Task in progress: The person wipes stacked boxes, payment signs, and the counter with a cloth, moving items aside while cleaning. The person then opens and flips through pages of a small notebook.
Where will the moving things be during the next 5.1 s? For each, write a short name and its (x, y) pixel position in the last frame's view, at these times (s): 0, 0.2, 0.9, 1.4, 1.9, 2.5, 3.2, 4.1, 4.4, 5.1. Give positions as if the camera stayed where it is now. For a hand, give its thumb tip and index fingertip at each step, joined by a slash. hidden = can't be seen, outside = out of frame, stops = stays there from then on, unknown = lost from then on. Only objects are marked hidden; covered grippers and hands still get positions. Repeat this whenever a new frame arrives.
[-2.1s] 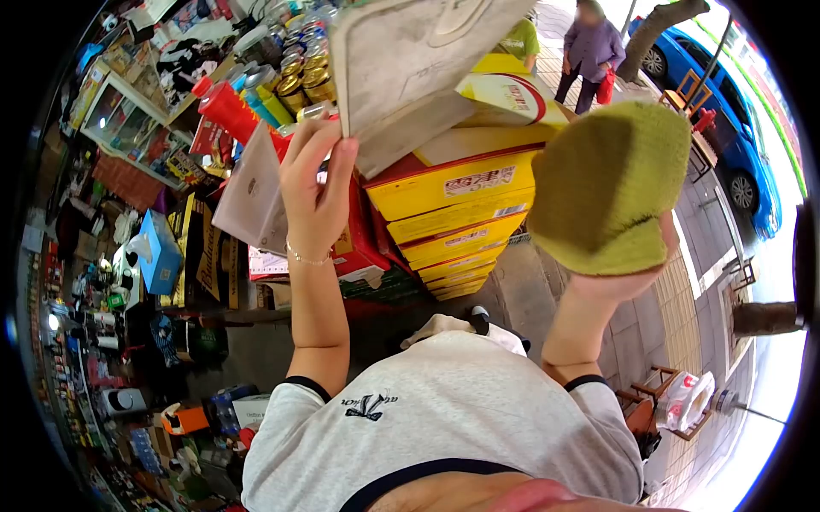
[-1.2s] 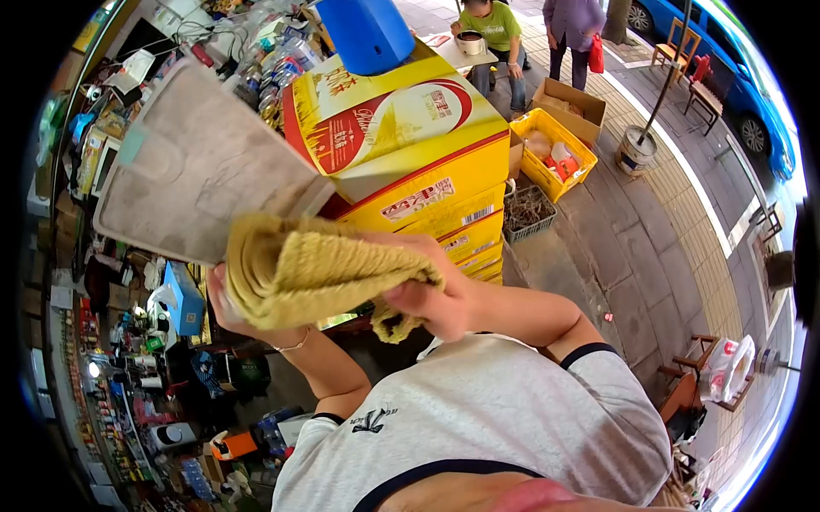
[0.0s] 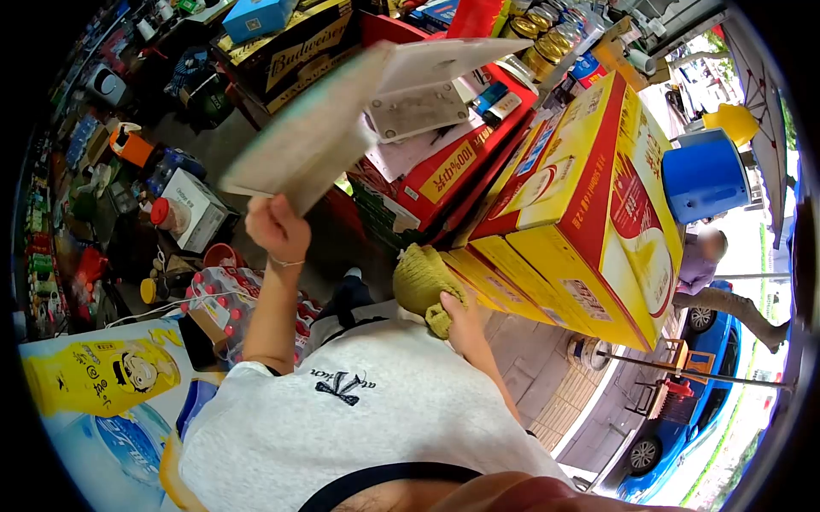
olive green cloth: (423, 284) (424, 283) (438, 292) (445, 291) (526, 354) (572, 375) hidden (569, 351) (563, 349) (554, 342)
green QR code payment sign: (305, 128) (423, 144) (487, 160) stops
blue payment speaker: (705, 177) (705, 177) (705, 177) (705, 177) (705, 177) (701, 183) (715, 203) (593, 82) (277, 21) (247, 135)
left hand: (278, 190)/(273, 183) (340, 173)/(347, 158) (415, 166)/(427, 153) (411, 174)/(417, 151) (579, 204)/(627, 135) (750, 236)/(741, 139) (732, 254)/(777, 167) (672, 88)/outside (128, 90)/outside (266, 133)/(197, 132)
right hand: (440, 292)/(437, 273) (443, 294)/(442, 274) (454, 301)/(456, 281) (461, 304)/(458, 284) (572, 358)/(568, 320) (597, 392)/(599, 373) unknown

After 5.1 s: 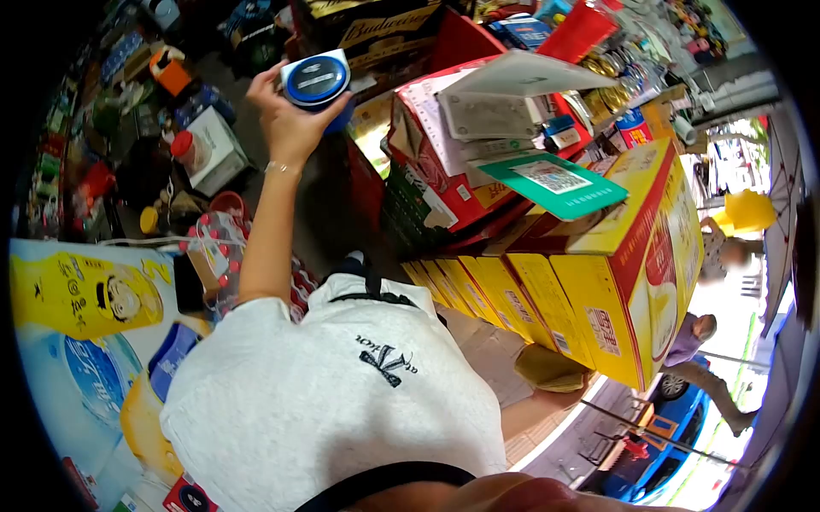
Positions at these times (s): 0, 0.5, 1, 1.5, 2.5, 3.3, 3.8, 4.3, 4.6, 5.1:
olive green cloth: (548, 367) (538, 371) (530, 377) (519, 380) (638, 461) (660, 265) (683, 184) (689, 173) (701, 204) (702, 234)
blue payment speaker: (318, 87) (359, 146) (388, 124) (396, 102) hidden hidden hidden hidden hidden hidden
left hand: (344, 91)/(276, 66) (365, 153)/(336, 122) (393, 127)/(367, 103) (400, 109)/(384, 78) (490, 200)/(481, 191) (556, 294)/(554, 250) (554, 295)/(544, 250) (559, 295)/(559, 255) (566, 297)/(568, 255) (565, 293)/(561, 254)
right hand: (586, 378)/(587, 358) (570, 375)/(575, 358) (550, 385)/(555, 371) (541, 396)/(544, 379) (631, 449)/(645, 436) (630, 295)/(652, 235) (668, 198)/(681, 164) (686, 185)/(684, 179) (705, 214)/(691, 213) (714, 245)/(704, 233)

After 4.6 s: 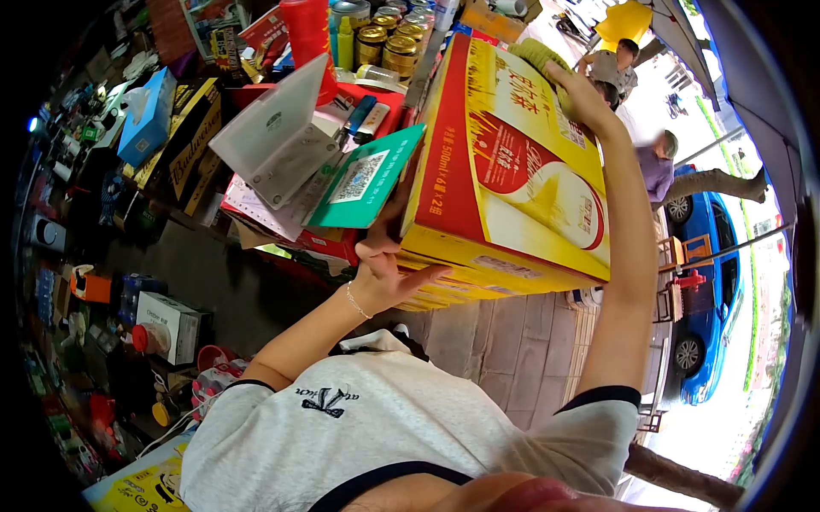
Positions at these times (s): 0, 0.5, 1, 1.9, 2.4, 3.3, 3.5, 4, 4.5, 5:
olive green cloth: (538, 58) (567, 82) (589, 141) (541, 339) (517, 355) (470, 361) (483, 351) (583, 334) (614, 239) (613, 139)
left hand: (450, 263)/(401, 238) (446, 260)/(396, 242) (440, 263)/(394, 238) (410, 269)/(384, 257) (451, 337)/(468, 332) (444, 313)/(459, 306) (437, 306)/(447, 304) (389, 283)/(375, 252) (426, 281)/(394, 211) (429, 279)/(405, 234)
right hand: (546, 63)/(538, 74) (585, 81)/(569, 79) (616, 161)/(598, 143) (575, 363)/(574, 339) (556, 386)/(551, 360) (521, 360)/(509, 335) (507, 358)/(501, 343) (596, 358)/(596, 344) (611, 286)/(594, 244) (606, 168)/(569, 146)

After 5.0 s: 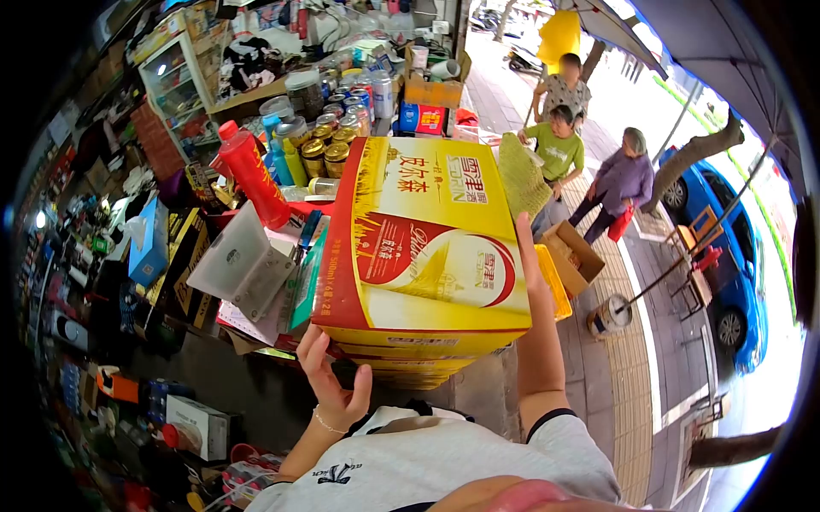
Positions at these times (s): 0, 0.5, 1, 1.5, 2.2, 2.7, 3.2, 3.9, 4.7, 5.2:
olive green cloth: (521, 177) (469, 135) (447, 132) (422, 131) (340, 154) (334, 167) (345, 183) (319, 318) (313, 328) (318, 296)
green QR code payment sign: (309, 279) (309, 279) (309, 279) (309, 279) (309, 279) (302, 286) (276, 279) (266, 275) (290, 276) (289, 274)
left hand: (362, 362)/(321, 332) (396, 346)/(388, 320) (387, 346)/(394, 326) (386, 337)/(384, 326) (321, 352)/(309, 343) (284, 320)/(267, 315) (258, 316)/(232, 313) (246, 315)/(223, 311) (273, 311)/(247, 303) (271, 315)/(242, 309)
right hand: (522, 209)/(484, 202) (499, 147)/(473, 142) (477, 127)/(458, 133) (387, 134)/(398, 151) (350, 139)/(354, 143) (339, 155)/(343, 151) (349, 179)/(360, 172) (315, 318)/(345, 298) (322, 320)/(324, 304) (330, 190)/(347, 179)

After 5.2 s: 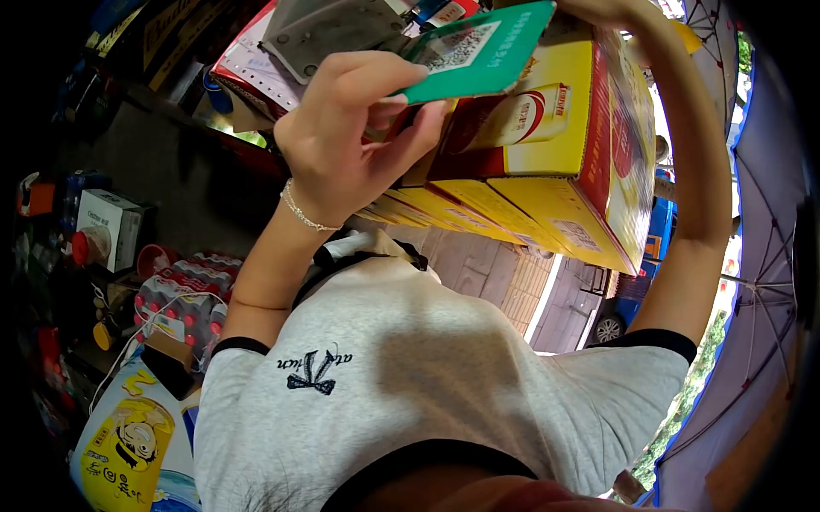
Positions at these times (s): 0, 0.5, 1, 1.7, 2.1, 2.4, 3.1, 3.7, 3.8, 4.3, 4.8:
olive green cloth: (505, 113) (497, 76) (508, 144) (699, 107) (600, 178) (630, 195) (616, 32) (642, 63) (655, 84) (618, 239) (515, 344)
green QR code payment sign: (471, 54) (489, 47) (477, 45) (500, 72) (496, 94) (517, 94) (503, 87) (500, 89) (501, 87) (476, 101) hidden
left hand: (427, 98)/(408, 62) (426, 85)/(428, 68) (432, 78)/(437, 59) (477, 120)/(486, 103) (488, 141)/(502, 128) (486, 161)/(508, 145) (490, 184)/(503, 161) (481, 181)/(493, 151) (479, 179)/(490, 149) (482, 269)/(498, 277) (503, 295)/(521, 304)
right hand: (545, 5)/(554, 8) (536, 42)/(528, 37) (565, 178)/(544, 136) (756, 131)/(746, 98) (589, 232)/(623, 179) (620, 252)/(635, 188) (613, 63)/(619, 17) (645, 75)/(635, 75) (662, 95)/(642, 89) (634, 261)/(629, 237) (535, 350)/(525, 341)

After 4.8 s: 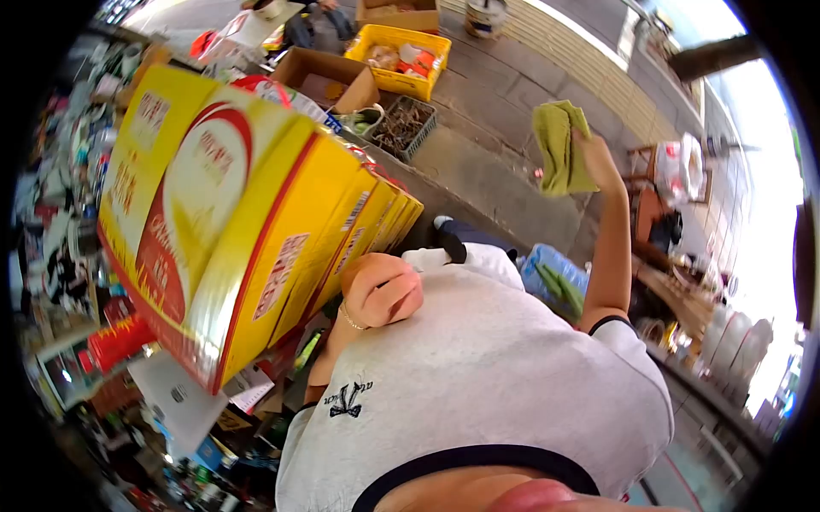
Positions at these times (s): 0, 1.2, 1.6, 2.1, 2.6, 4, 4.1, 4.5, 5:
olive green cloth: (561, 147) (566, 216) (561, 239) (556, 232) (565, 241) (460, 94) (360, 119) (406, 155) (223, 200)
left hand: (410, 268)/(410, 273) (490, 222)/(492, 210) (521, 218)/(523, 206) (516, 206)/(518, 199) (489, 171)/(489, 166) (395, 258)/(390, 251) (375, 281)/(366, 283) (287, 367)/(264, 394) (261, 343)/(216, 352)
right hand: (577, 124)/(564, 128) (600, 191)/(579, 185) (584, 219)/(567, 205) (579, 216)/(559, 200) (616, 220)/(592, 200) (440, 144)/(421, 91) (369, 148)/(353, 93) (384, 165)/(372, 139) (297, 202)/(236, 164)

